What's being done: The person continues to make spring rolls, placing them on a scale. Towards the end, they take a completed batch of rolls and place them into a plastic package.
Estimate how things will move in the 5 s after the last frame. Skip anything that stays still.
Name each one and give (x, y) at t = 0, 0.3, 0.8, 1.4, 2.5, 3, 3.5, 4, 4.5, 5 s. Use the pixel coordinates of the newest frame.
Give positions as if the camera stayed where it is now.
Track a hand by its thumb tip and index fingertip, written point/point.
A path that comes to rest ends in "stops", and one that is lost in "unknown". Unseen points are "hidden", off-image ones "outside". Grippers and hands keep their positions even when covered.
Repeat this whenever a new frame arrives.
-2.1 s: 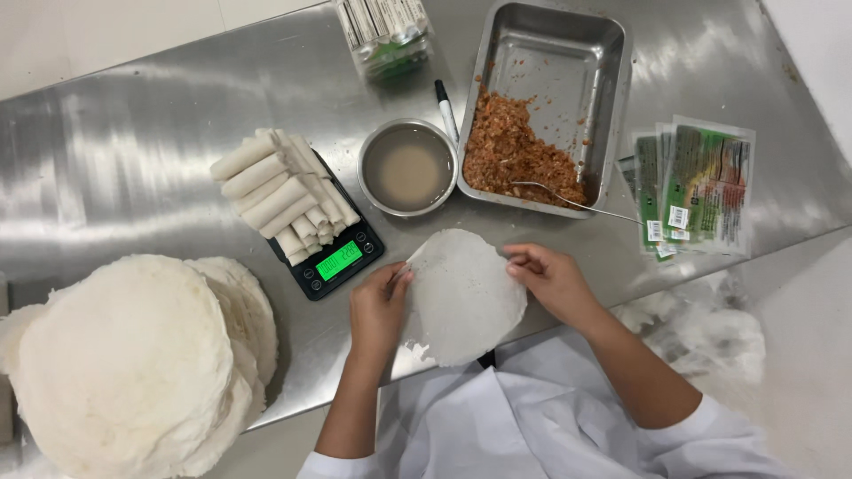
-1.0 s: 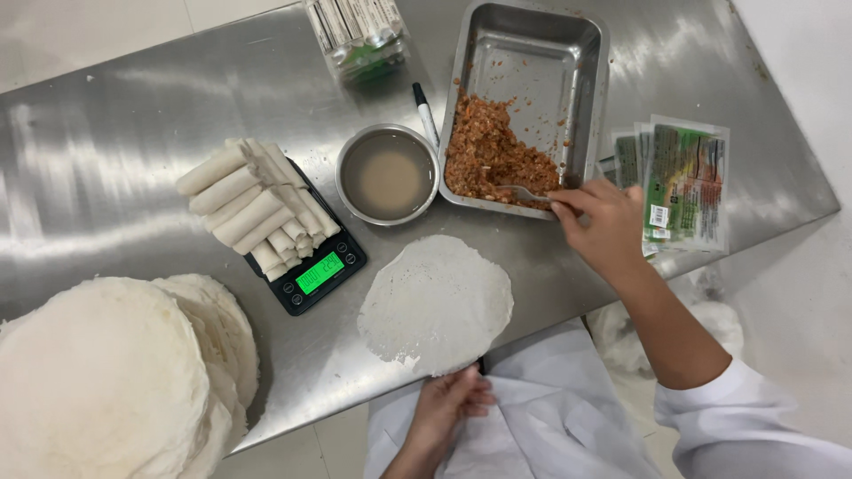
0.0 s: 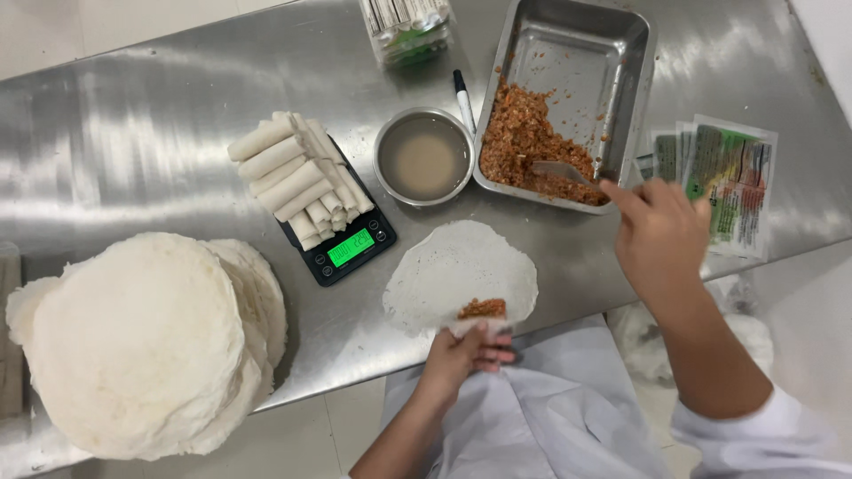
spring roll wrapper: (461, 279) (457, 270) (459, 276) (462, 276) (470, 272) (466, 262) (466, 263) (467, 277) stops
left hand: (486, 326)/(504, 335) (489, 314)/(482, 296) (486, 319)/(478, 320) (440, 329)/(444, 310) (464, 326)/(476, 324) (459, 295)/(464, 291) (464, 315)/(466, 293) (450, 312)/(454, 302) (471, 322)/(479, 292) (465, 309)/(474, 290)
right hand: (628, 219)/(597, 201) (514, 295)/(494, 284) (497, 321)/(487, 313) (483, 312)/(465, 309) (494, 314)/(481, 304) (487, 285)/(483, 288) (485, 297)/(473, 285) (488, 295)/(485, 295) (478, 223)/(440, 197) (511, 266)/(462, 268)

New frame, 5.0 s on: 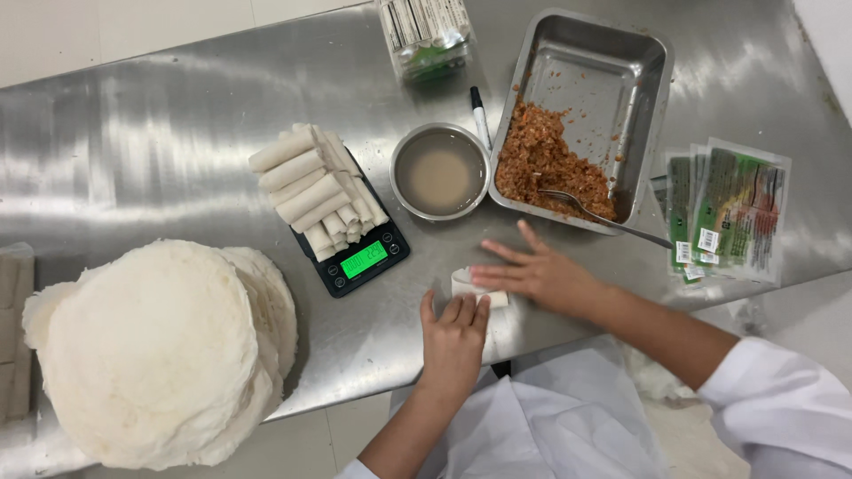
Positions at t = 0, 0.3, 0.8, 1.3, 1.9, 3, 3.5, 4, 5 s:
spring roll wrapper: (479, 290) (479, 289) (479, 289) (479, 285) (474, 280) (465, 291) (290, 192) (301, 185) (301, 185)
printed plastic package: (741, 209) (741, 209) (741, 209) (741, 209) (741, 209) (741, 209) (741, 209) (741, 209) (533, 355)
left hand: (475, 324)/(486, 306) (481, 317)/(488, 306) (476, 320)/(489, 305) (474, 319)/(480, 306) (463, 300)/(470, 290) (458, 319)/(437, 293) (437, 314)/(423, 290) (429, 317)/(430, 297) (512, 355)/(509, 321)
right hand: (523, 283)/(475, 283) (492, 272)/(454, 269) (541, 288)/(494, 278) (512, 307)/(497, 308) (500, 291)/(480, 287) (476, 310)/(468, 267) (305, 203)/(291, 197) (567, 173)/(561, 169) (504, 425)/(503, 397)

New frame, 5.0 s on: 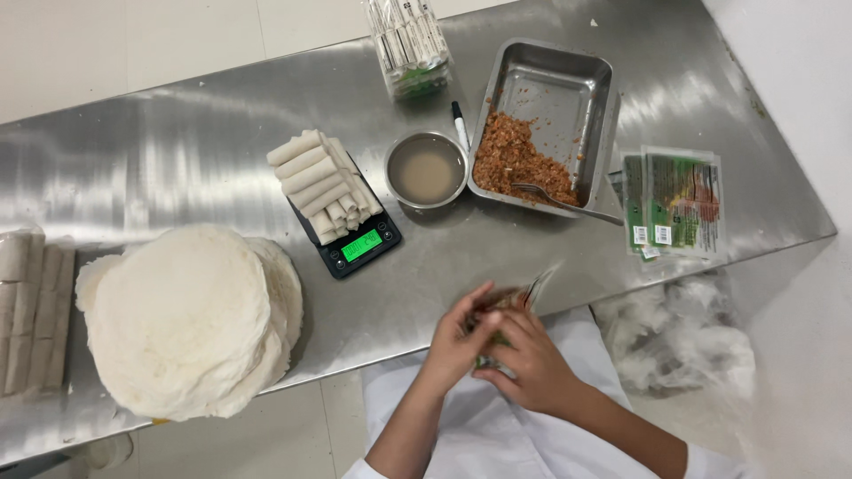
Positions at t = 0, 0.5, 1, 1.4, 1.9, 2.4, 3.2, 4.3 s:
printed plastic package: (506, 319) (465, 336) (479, 320) (483, 332) (480, 310) (421, 296) (395, 296) (395, 296)
batch of spring rolls: (307, 174) (307, 174) (307, 174) (307, 174) (307, 174) (307, 174) (299, 182) (503, 256)
left hand: (489, 322)/(487, 297) (461, 347)/(472, 332) (474, 339)/(471, 327) (517, 370)/(509, 324) (523, 357)/(536, 338) (435, 346)/(440, 284) (250, 180)/(262, 161) (513, 241)/(518, 234)
right hand: (481, 375)/(480, 353) (489, 334)/(481, 331) (527, 346)/(487, 336) (497, 365)/(487, 360) (463, 339)/(442, 309) (479, 287)/(462, 286) (306, 152)/(300, 136) (517, 272)/(527, 259)

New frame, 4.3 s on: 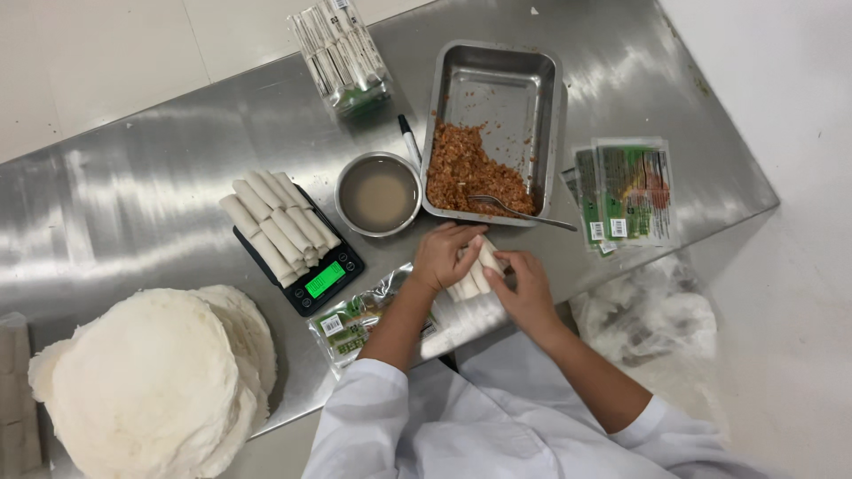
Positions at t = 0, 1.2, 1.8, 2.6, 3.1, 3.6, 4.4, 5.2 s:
small bundle of spring rolls: hidden (436, 318) (418, 331) (425, 321) (425, 312) (406, 315) (421, 322) (407, 321)
left hand: (480, 251)/(485, 242) (450, 332)/(435, 312) (436, 312)/(438, 299) (450, 305)/(450, 293) (452, 305)/(449, 281) (417, 301)/(426, 294) (439, 316)/(439, 332) (417, 309)/(422, 300)
right hand: (487, 281)/(497, 264) (455, 342)/(450, 311) (451, 323)/(451, 292) (448, 333)/(442, 303) (448, 323)/(442, 299) (480, 283)/(484, 268) (450, 323)/(441, 300) (473, 290)/(475, 270)

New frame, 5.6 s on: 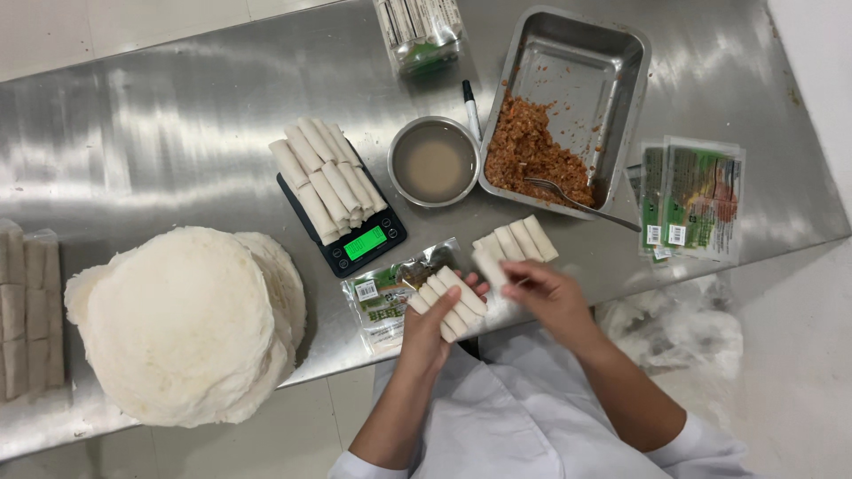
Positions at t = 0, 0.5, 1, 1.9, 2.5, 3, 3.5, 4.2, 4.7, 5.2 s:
printed plastic package: (405, 294) (405, 294) (405, 294) (415, 301) (420, 290) (440, 300) (461, 316) (444, 303) (442, 306) (449, 303)
small bundle of spring rolls: (447, 303) (448, 308) (458, 373) (497, 307) (491, 317) (446, 300) (438, 307) (426, 290) (426, 289) (433, 285)
left hand: (462, 286)/(462, 288) (478, 320)/(468, 308) (461, 394)/(481, 384) (460, 315)/(461, 310) (474, 327)/(474, 315) (506, 349)/(510, 334) (410, 334)/(419, 337) (477, 337)/(485, 348) (403, 313)/(406, 317) (411, 302)/(412, 306)
right hand: (505, 297)/(503, 273) (489, 329)/(477, 303) (473, 377)/(451, 337) (508, 344)/(514, 293) (495, 356)/(502, 305) (483, 314)/(472, 289) (460, 344)/(468, 292) (470, 352)/(464, 311) (450, 338)/(443, 320) (451, 335)/(441, 321)

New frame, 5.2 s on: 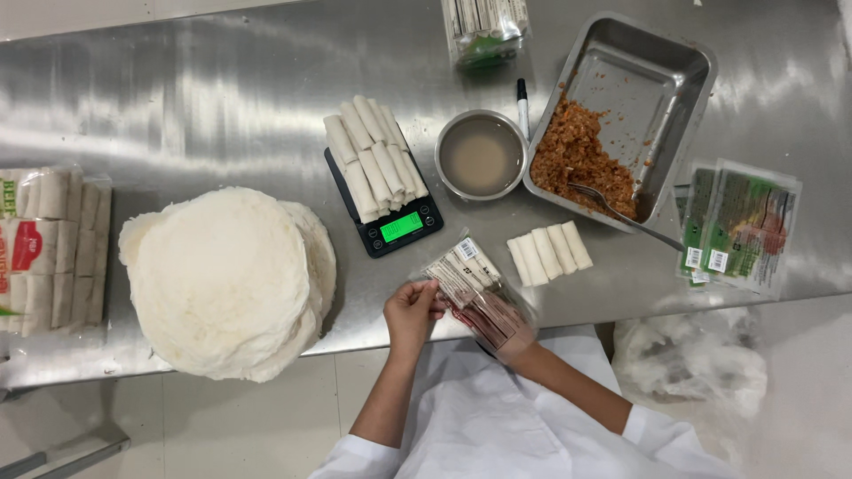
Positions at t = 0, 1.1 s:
left hand: (436, 290)/(436, 294) (543, 318)/(507, 273)
right hand: (470, 329)/(462, 313) (553, 322)/(551, 306)

